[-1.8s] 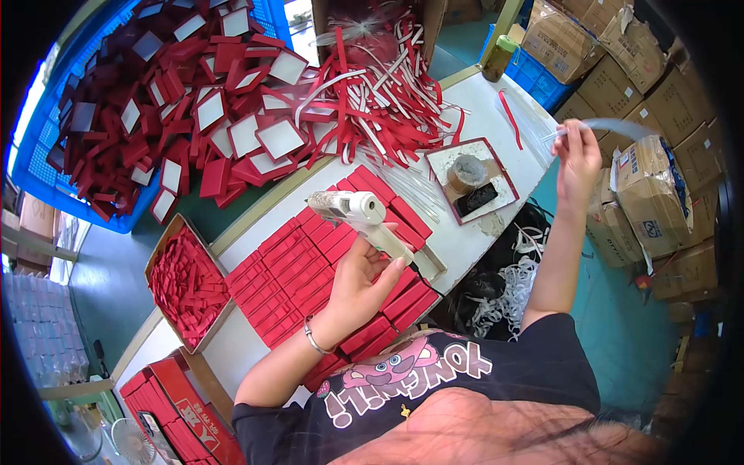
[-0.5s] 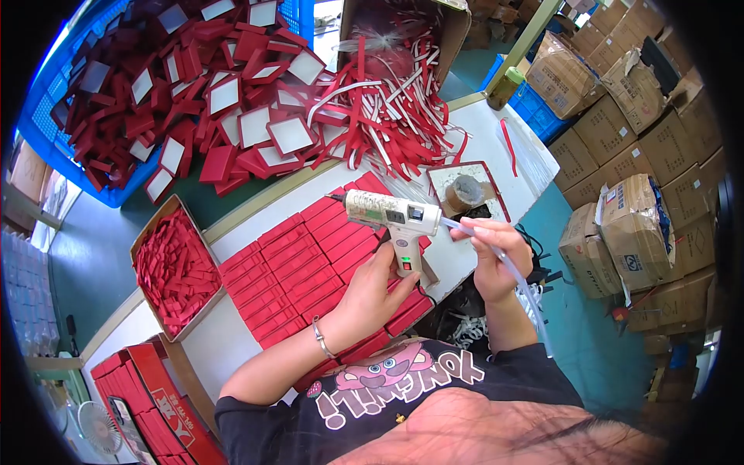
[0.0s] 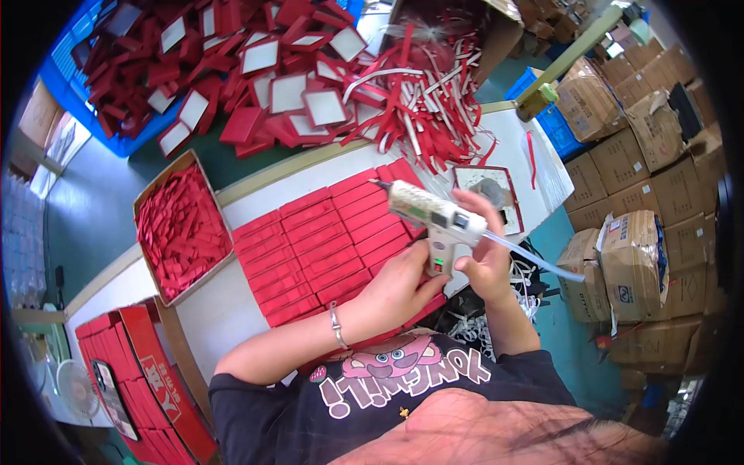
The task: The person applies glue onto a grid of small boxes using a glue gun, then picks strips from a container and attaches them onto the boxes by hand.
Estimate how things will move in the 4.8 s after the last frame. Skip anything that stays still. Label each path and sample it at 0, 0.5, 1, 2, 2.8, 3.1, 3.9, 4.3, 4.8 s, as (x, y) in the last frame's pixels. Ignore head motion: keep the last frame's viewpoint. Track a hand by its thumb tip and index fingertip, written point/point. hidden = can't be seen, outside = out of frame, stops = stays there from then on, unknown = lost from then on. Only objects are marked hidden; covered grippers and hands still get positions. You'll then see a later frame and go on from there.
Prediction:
white hot glue gun: (439, 217) (408, 202) (406, 197) (410, 173) (409, 200) (429, 192) (403, 217) (428, 204) (420, 205)
long translucent glue stick: (532, 258) (500, 198) (491, 179) (495, 104) (501, 171) (522, 162) (501, 185) (523, 174) (532, 164)
left hand: (446, 281)/(437, 254) (342, 250)/(338, 214) (347, 252)/(339, 211) (345, 249)/(339, 210) (344, 249)/(343, 221) (344, 249)/(343, 221) (348, 254)/(348, 233) stops
right hand: (449, 255)/(459, 201) (402, 214)/(394, 213) (401, 208)/(404, 218) (403, 188)/(420, 181) (405, 213)/(414, 220) (425, 203)/(433, 208) (402, 230)/(408, 233) (427, 218)/(431, 215) (421, 221)/(424, 206)

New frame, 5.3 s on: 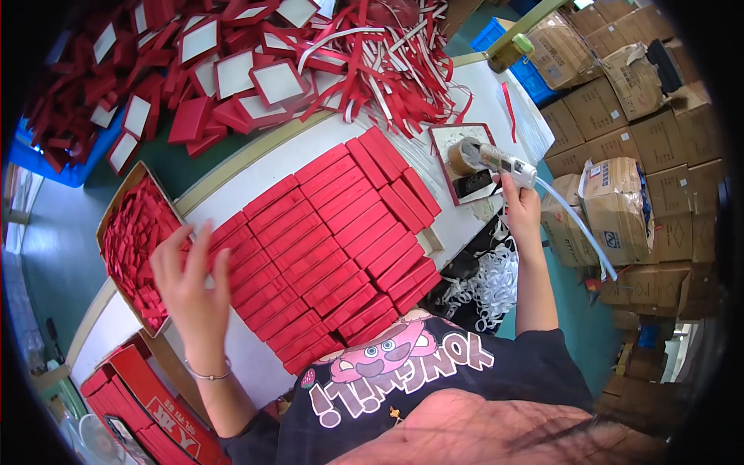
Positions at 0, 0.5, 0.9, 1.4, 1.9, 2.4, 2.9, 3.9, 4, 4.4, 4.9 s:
white hot glue gun: (507, 166) (491, 160) (493, 166) stops
long translucent glue stick: (581, 224) (552, 194) (557, 200) stops
red ribbon bow strip: hidden hidden (157, 216) (355, 286) (353, 223) (349, 210) stops
red ribbon bow strip: hidden hidden hidden hidden hidden hidden hidden hidden (156, 243) (191, 234) (355, 234)
left hand: (218, 251)/(206, 225) (165, 273)/(152, 253) (159, 229)/(156, 219) (327, 311)/(332, 300) (340, 284)/(343, 254) (347, 264)/(338, 215) (355, 261)/(343, 205) (166, 245)/(163, 244) (164, 240)/(157, 246) (188, 259)/(183, 257) (324, 270)/(314, 250)
right hand: (503, 175)/(498, 173) (495, 176)/(502, 187) (497, 192)/(500, 193) (359, 277)/(346, 272) (363, 204)/(361, 200) (362, 191)/(363, 184) (365, 240)/(355, 200) (360, 254)/(353, 202) (360, 250)/(352, 204) (364, 263)/(347, 229) (368, 224)/(366, 220)

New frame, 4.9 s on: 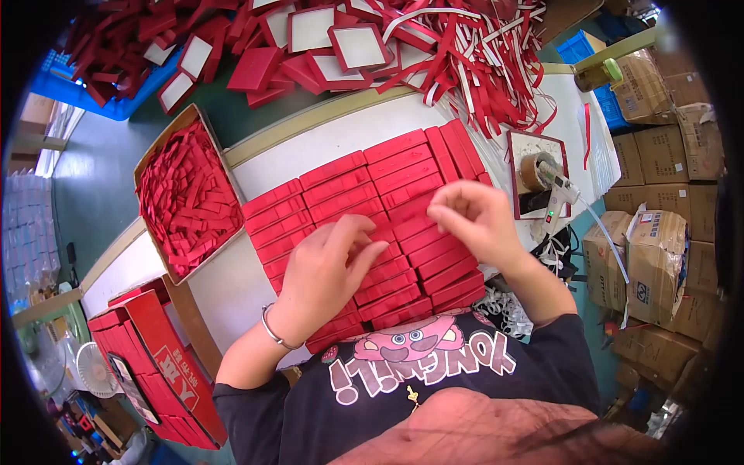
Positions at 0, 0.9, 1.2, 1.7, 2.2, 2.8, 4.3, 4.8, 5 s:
red ribbon bow strip: (412, 217) (402, 180) stops
red ribbon bow strip: hidden hidden hidden (220, 187) (394, 234) (400, 166) stops
left hand: (377, 248)/(372, 227) (404, 237)/(395, 181) (414, 233)/(406, 179) (227, 188)/(214, 187) (371, 247)/(368, 232) (386, 227)/(382, 180) (395, 218)/(385, 166) (355, 202)/(342, 165) (196, 190)/(186, 187)
right hand: (431, 213)/(431, 208) (410, 223)/(414, 174) (415, 218)/(423, 171) (417, 209)/(425, 168) (403, 249)/(404, 222) (417, 153)/(419, 153) (405, 208)/(411, 156) stops

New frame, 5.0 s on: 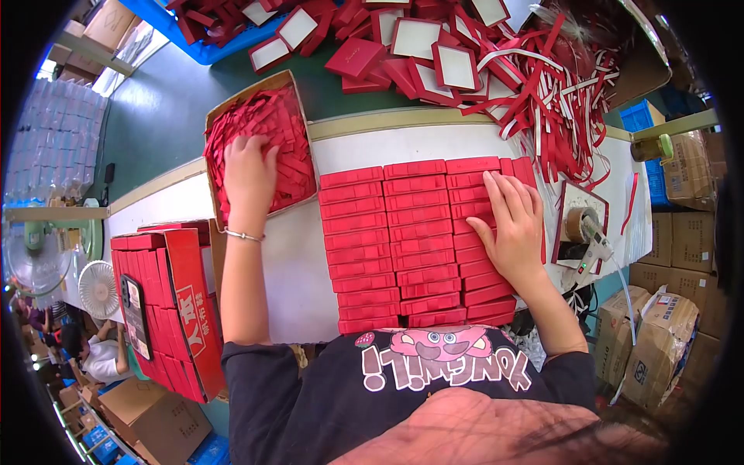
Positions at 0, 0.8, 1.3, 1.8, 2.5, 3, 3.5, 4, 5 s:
red ribbon bow strip: (263, 142) (467, 228) (474, 223) (481, 174) (474, 166) (475, 164) stops
left hand: (273, 148)/(264, 143) (448, 241)/(446, 226) (441, 237)/(455, 226) (445, 225)/(460, 196) (458, 213)/(460, 165) (458, 205)/(464, 164) (460, 197)/(466, 164) (459, 190)/(464, 160) (465, 197)/(481, 179)
right hand: (469, 217)/(487, 177) (483, 229)/(487, 220) (487, 224)/(482, 220) (500, 169)/(498, 168) (483, 186)/(489, 165) (481, 189)/(487, 166) (488, 182)/(494, 167) (508, 171)/(502, 164) (527, 209)/(531, 205)

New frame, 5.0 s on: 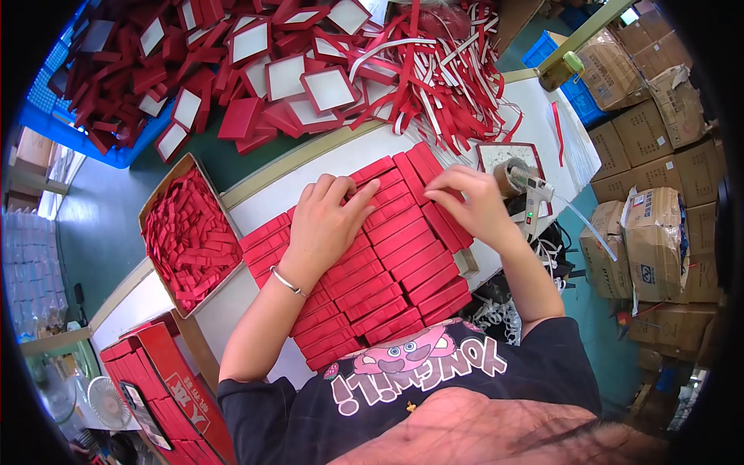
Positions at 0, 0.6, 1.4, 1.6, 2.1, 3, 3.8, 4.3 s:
left hand: (368, 210)/(375, 187) (371, 212)/(380, 184) (372, 212)/(381, 183) (374, 212)/(378, 183) (373, 212)/(382, 181) (389, 217)/(394, 179) (474, 309)/(489, 299) (499, 304)/(512, 298)
right hand: (432, 194)/(434, 189) (399, 169)/(396, 165) (391, 171)/(396, 167) (385, 176)/(398, 167) (395, 170)/(398, 163) (442, 177)/(423, 176) (480, 301)/(434, 304) (505, 298)/(468, 310)

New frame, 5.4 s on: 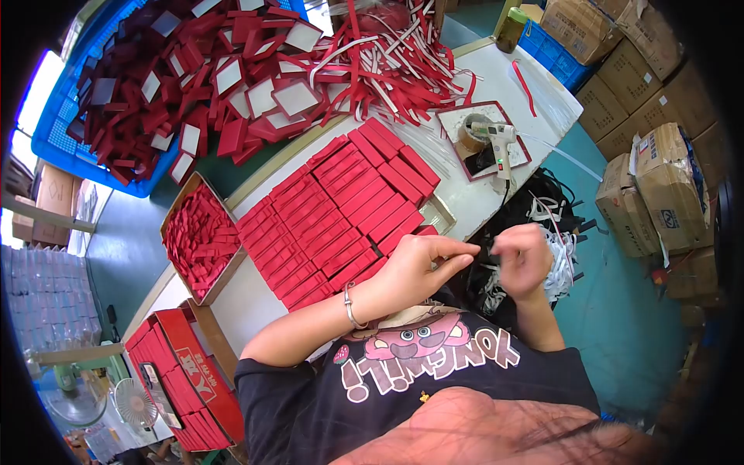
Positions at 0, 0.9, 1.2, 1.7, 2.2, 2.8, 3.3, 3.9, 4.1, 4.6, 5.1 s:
white hot glue gun: (496, 136) (496, 136) (496, 136) (516, 134) (517, 168) (548, 153) (456, 172) (361, 201) (373, 192) (393, 178) (369, 177)
long translucent glue stick: (561, 155) (561, 155) (561, 155) (577, 168) (570, 172) (619, 155) (537, 217) (448, 206) (463, 190) (490, 169) (490, 183)
left hand: (467, 260)/(471, 253) (396, 301)/(410, 245) (399, 293)/(413, 239) (426, 253)/(438, 208) (464, 193)/(465, 165) (471, 193)/(466, 165) (349, 258)/(339, 225) (351, 252)/(331, 208) stops
right hand: (503, 235)/(504, 242) (434, 260)/(440, 225) (503, 161)/(515, 153) (512, 151)/(516, 151) (515, 182)/(517, 187) (549, 169)/(559, 170) (454, 193)/(447, 173) (372, 224)/(378, 216) (383, 215)/(388, 208) (401, 199)/(409, 197) (386, 200)/(397, 182)

